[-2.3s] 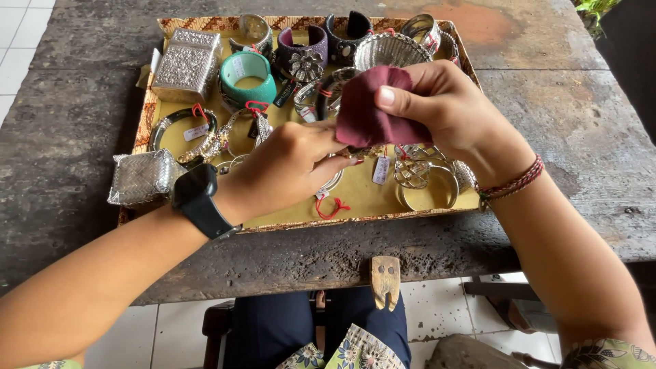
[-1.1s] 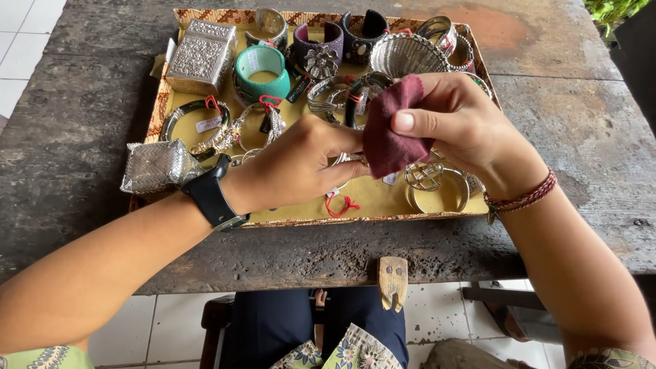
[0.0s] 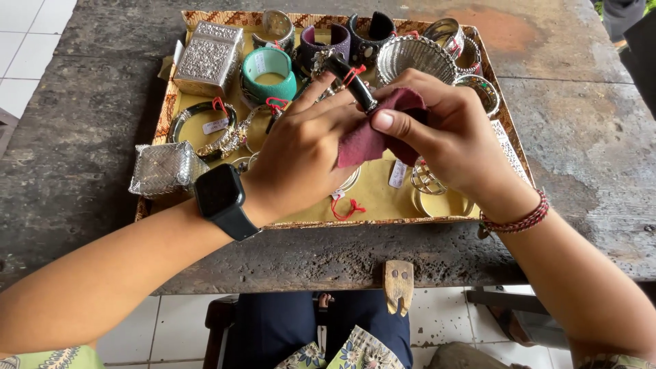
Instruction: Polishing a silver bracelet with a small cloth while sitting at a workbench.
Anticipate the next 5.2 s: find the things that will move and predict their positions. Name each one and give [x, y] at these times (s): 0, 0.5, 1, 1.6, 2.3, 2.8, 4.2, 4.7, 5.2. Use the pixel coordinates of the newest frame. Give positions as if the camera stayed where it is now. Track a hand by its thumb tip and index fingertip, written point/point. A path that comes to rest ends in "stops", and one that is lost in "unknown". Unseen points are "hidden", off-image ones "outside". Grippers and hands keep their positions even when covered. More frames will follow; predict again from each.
maroon polishing cloth: [377, 131] [388, 138] [426, 80] [377, 131] [380, 127] [379, 120] [384, 111] [396, 111] [395, 112]
black bangle with ornate silver ends: [348, 94] [349, 97] [351, 98] [370, 88] [373, 86] [374, 82] [373, 84] [372, 92] [371, 94]
left hand: [374, 146]/[376, 121] [371, 153]/[375, 145] [378, 149]/[369, 149] [370, 154]/[395, 132] [374, 157]/[395, 115] [371, 160]/[376, 156] [367, 156]/[365, 152] [376, 163]/[389, 146] [370, 161]/[383, 154]
right hand: [377, 122]/[369, 112] [377, 126]/[389, 135] [440, 75]/[426, 53] [380, 122]/[384, 132] [383, 112]/[392, 140] [384, 112]/[373, 119] [381, 127]/[376, 119] [394, 107]/[387, 135] [398, 99]/[405, 145]

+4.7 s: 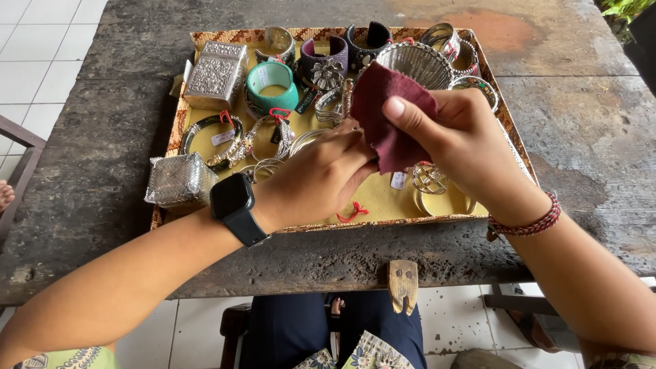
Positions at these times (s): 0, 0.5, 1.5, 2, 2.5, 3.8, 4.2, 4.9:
black bangle with ornate silver ends: [367, 100] [367, 102] [365, 103] [365, 98] [356, 92] [353, 96] [372, 105] [386, 101]
left hand: [375, 167]/[387, 150] [370, 166]/[382, 158] [360, 164]/[372, 168] [363, 164]/[378, 161] [360, 151]/[375, 141] [363, 145]/[369, 143] [372, 172]/[387, 160] [353, 148]/[339, 161]
right hand: [387, 113]/[383, 140] [391, 106]/[401, 149] [387, 124]/[378, 137] [390, 117]/[393, 141] [392, 111]/[405, 141] [394, 113]/[395, 137] [394, 118]/[387, 137] [365, 139]/[398, 133]

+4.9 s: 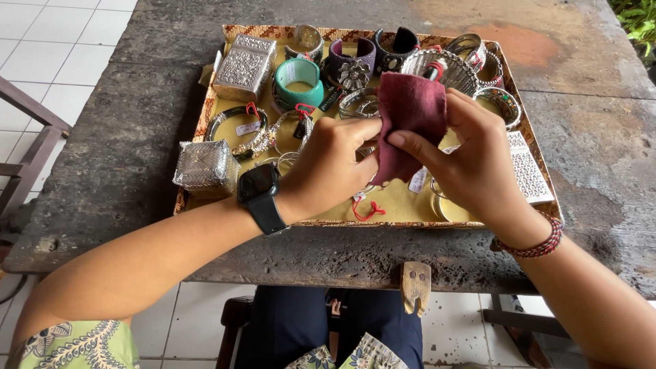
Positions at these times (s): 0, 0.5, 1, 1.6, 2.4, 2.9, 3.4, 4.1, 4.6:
maroon polishing cloth: [411, 121] [416, 122] [523, 54] [477, 92] [443, 123] [452, 138] [440, 148] [445, 154] [433, 128]
black bangle with ornate silver ends: [414, 103] [426, 102] [416, 94] [420, 95] [414, 113] [418, 123] [413, 120] [413, 124] [413, 126]
left hand: [376, 147]/[362, 158] [381, 142]/[359, 165] [383, 121]/[395, 106] [383, 116]/[401, 111] [393, 131]/[401, 105] [394, 136]/[404, 112] [388, 129]/[406, 116] [379, 131]/[407, 132] [396, 143]/[410, 119]
right hand: [390, 139]/[422, 135] [398, 134]/[401, 112] [532, 35]/[523, 27] [480, 71]/[469, 48] [436, 119]/[422, 93] [467, 123]/[429, 120] [450, 143]/[431, 131] [455, 150]/[433, 152] [448, 144]/[429, 139]

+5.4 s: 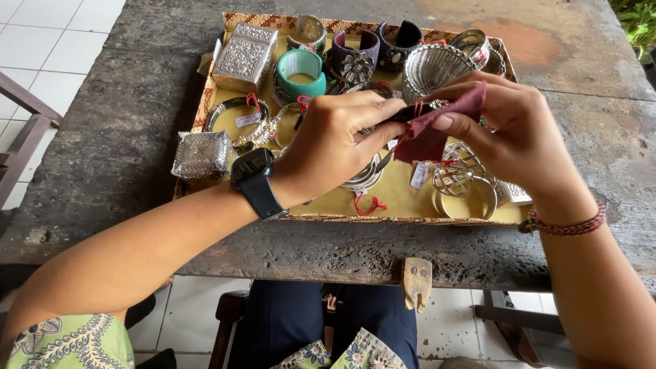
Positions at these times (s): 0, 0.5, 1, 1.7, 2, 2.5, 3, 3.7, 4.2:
maroon polishing cloth: [439, 127] [442, 132] [434, 138] [442, 138] [442, 139] [438, 144] [430, 144] [436, 142] [426, 141]
black bangle with ornate silver ends: [416, 113] [416, 113] [413, 121] [416, 121] [416, 118] [414, 123] [414, 126] [415, 122] [408, 125]
left hand: [404, 131]/[407, 102] [402, 130]/[405, 102] [399, 136]/[406, 108] [393, 130]/[406, 107] [395, 127]/[408, 105] [395, 132]/[407, 112] [393, 136]/[406, 113] [394, 133]/[406, 111] [394, 136]/[406, 116]
right hand: [437, 126]/[434, 120] [444, 120]/[428, 100] [438, 126]/[426, 114] [443, 132]/[427, 114] [444, 132]/[425, 110] [462, 136]/[430, 119] [439, 135]/[426, 125] [457, 135]/[421, 113] [436, 134]/[424, 126]

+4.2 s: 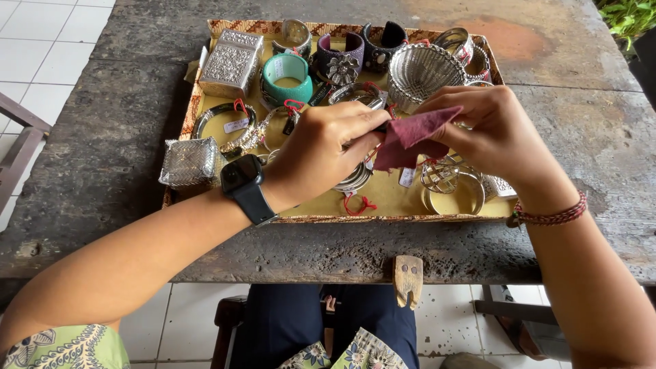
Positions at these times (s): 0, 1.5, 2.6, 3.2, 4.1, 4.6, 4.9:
maroon polishing cloth: [412, 138] [414, 123] [437, 117] [449, 104] [409, 135] [427, 128] [439, 121]
black bangle with ornate silver ends: [394, 124] [387, 110] [394, 89] [394, 84] [387, 100] [383, 92] [377, 94]
left hand: [380, 135]/[390, 115] [382, 128]/[381, 103] [372, 120]/[375, 111] [388, 126]/[405, 118] [387, 154]/[398, 127] [390, 143]/[390, 122] [391, 142]/[390, 121]
right hand: [421, 131]/[409, 124] [427, 106]/[415, 101] [437, 94]/[425, 69] [459, 80]/[458, 75] [412, 125]/[417, 88] [427, 109]/[430, 82] [458, 99]/[456, 95]

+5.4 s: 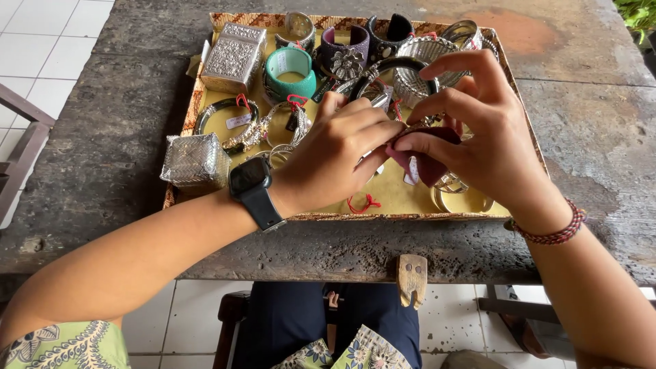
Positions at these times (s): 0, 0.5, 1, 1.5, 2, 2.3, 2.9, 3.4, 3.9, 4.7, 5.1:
maroon polishing cloth: [424, 151] [420, 153] [457, 92] [430, 140] [426, 145] [412, 151] [419, 151] [427, 143] [422, 145] [447, 97] [518, 51]
black bangle with ornate silver ends: [394, 96] [404, 101] [397, 111] [400, 111] [403, 117] [406, 118] [406, 118] [408, 111] [411, 119] [417, 121] [403, 115]
left hand: [392, 151]/[401, 135] [389, 152]/[389, 155] [402, 152]/[402, 131] [395, 154]/[395, 138] [399, 158]/[396, 140] [387, 161]/[397, 138] [392, 157]/[384, 153] [399, 156]/[406, 122] [391, 156]/[395, 147] [397, 150]/[402, 127] [382, 110]/[396, 110]
right hand: [401, 140]/[416, 119] [410, 139]/[415, 128] [481, 74]/[474, 63] [427, 131]/[417, 105] [429, 140]/[417, 132] [409, 152]/[417, 132] [424, 148]/[417, 135] [432, 139]/[429, 122] [428, 152]/[434, 135] [453, 91]/[456, 88] [531, 37]/[532, 28]

